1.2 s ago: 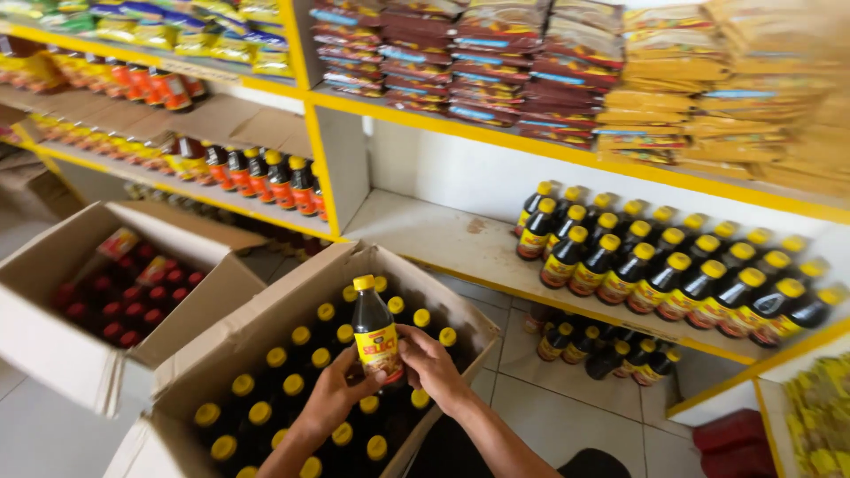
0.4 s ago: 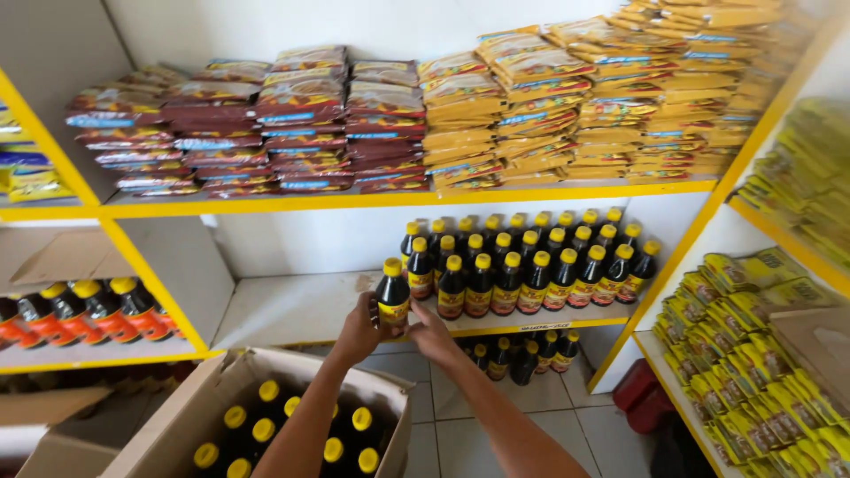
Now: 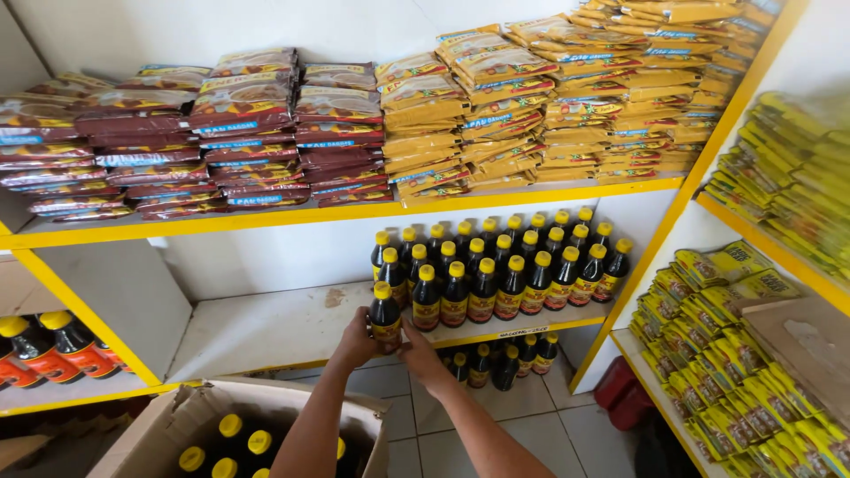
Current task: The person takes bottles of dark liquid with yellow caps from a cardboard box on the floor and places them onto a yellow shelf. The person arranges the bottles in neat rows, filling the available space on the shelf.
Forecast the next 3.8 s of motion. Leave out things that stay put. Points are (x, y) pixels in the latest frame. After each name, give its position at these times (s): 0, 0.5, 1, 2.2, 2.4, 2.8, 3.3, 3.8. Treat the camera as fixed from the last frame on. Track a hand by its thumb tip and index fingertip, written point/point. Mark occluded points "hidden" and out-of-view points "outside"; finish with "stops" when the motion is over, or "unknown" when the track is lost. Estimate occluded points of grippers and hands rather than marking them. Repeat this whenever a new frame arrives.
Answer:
dark bottle with yellow cap: (385, 319) (396, 305) stops
cardboard box of yellow-capped bottles: (255, 438) (255, 438) (255, 438) outside outside outside outside outside
left hand: (394, 346)/(374, 314) (397, 334)/(380, 308) (396, 328)/(383, 307) outside outside outside outside outside
right hand: (399, 354)/(399, 314) (402, 357)/(397, 331) (394, 363)/(402, 323) (393, 436)/(375, 449) (398, 419)/(378, 424) (313, 402)/(315, 391) (276, 407)/(276, 414) (284, 426)/(278, 426)

